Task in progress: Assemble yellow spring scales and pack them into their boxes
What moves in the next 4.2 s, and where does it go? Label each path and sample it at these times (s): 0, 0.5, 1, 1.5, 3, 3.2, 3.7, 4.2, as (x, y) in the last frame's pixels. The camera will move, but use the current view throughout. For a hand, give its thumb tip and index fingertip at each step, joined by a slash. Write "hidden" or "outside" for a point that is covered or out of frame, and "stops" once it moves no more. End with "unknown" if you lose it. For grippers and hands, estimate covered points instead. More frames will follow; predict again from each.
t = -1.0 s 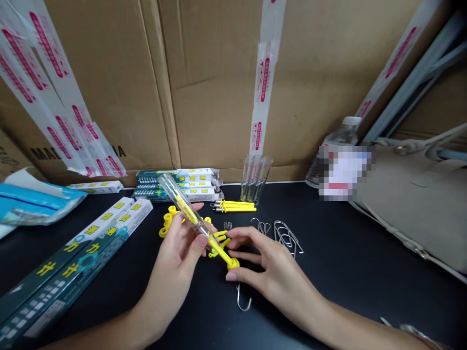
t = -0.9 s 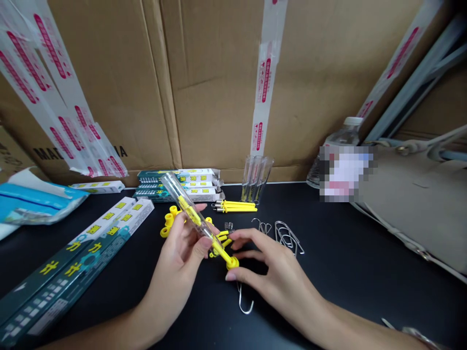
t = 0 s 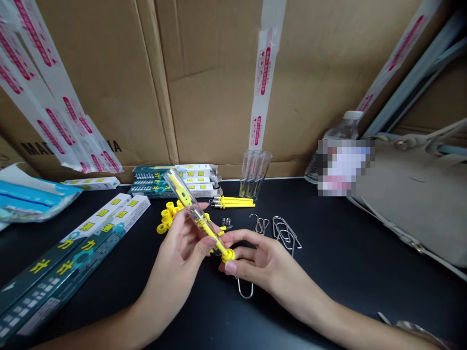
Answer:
clear and yellow spring scale: (198, 215) (198, 216) (201, 217) (203, 216) (203, 221) (200, 222) (198, 220) (199, 225)
left hand: (215, 230)/(205, 208) (216, 230)/(204, 210) (221, 233)/(209, 210) (223, 236)/(214, 214) (221, 239)/(216, 221) (222, 243)/(215, 227) (220, 239)/(211, 224) (218, 241)/(213, 228)
right hand: (222, 268)/(222, 246) (219, 266)/(223, 244) (218, 276)/(222, 248) (220, 268)/(223, 243) (219, 273)/(226, 286) (222, 274)/(230, 289) (221, 265)/(230, 287) (223, 263)/(230, 292)

